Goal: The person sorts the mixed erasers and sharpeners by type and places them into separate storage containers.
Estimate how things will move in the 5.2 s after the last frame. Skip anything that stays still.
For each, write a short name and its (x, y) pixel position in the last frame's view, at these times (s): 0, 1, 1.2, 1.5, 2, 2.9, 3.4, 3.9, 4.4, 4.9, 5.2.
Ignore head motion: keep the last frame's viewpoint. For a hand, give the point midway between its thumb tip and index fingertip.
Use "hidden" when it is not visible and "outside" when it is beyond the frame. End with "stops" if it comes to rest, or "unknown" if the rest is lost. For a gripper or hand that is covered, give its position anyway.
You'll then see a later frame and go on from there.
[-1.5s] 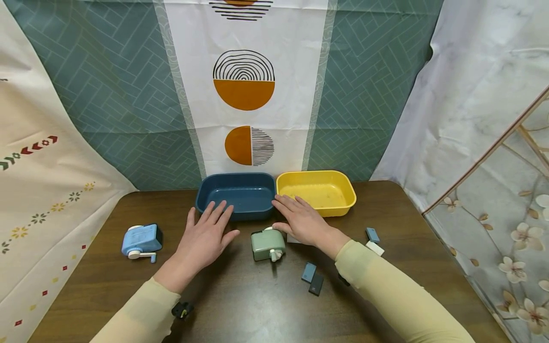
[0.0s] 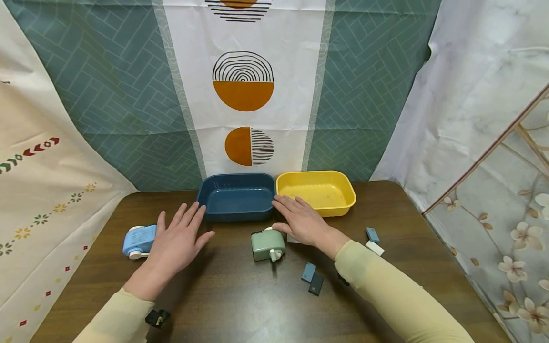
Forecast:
left hand: (205, 221) (190, 222) (187, 222) (181, 223) (172, 227) (154, 231) (149, 235) stops

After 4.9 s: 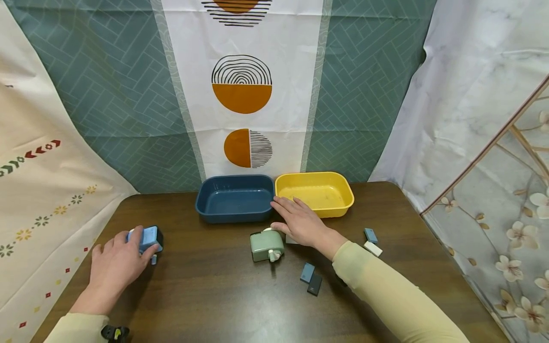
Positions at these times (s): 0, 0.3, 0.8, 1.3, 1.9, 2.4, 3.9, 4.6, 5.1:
light blue crank pencil sharpener: (143, 242) (144, 244) (144, 245) (145, 245) (148, 242) (153, 232) (191, 197) (208, 188) (215, 187)
left hand: (145, 238) (147, 238) (147, 239) (146, 238) (151, 236) (157, 226) (197, 192) (211, 185) (218, 184)

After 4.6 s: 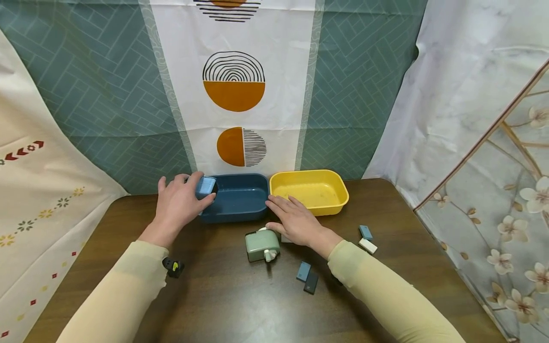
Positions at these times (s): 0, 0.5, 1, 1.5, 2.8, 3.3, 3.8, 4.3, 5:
light blue crank pencil sharpener: (201, 189) (208, 187) (212, 190) (215, 194) (214, 199) stops
left hand: (204, 185) (211, 183) (215, 187) (216, 190) (216, 191) (223, 192) (236, 206) (254, 226) (263, 238)

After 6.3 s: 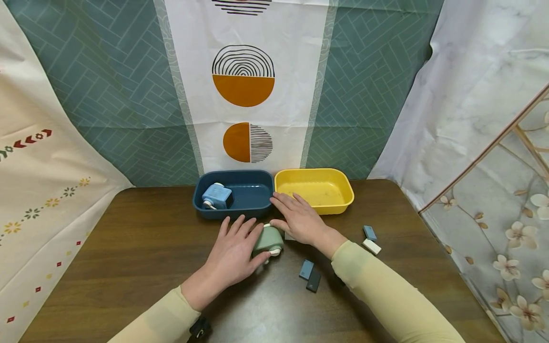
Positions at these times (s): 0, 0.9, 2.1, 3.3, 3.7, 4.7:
green crank pencil sharpener: (267, 241) (267, 241) (266, 241) (258, 233) (253, 220) (248, 192)
left hand: (264, 241) (263, 242) (260, 241) (251, 232) (246, 220) (243, 192)

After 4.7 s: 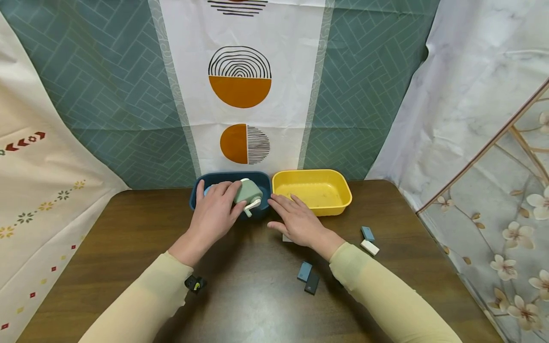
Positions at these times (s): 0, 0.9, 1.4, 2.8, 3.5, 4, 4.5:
left hand: (240, 194) (241, 188) (243, 186) (243, 190) (249, 191) (262, 195) (273, 200)

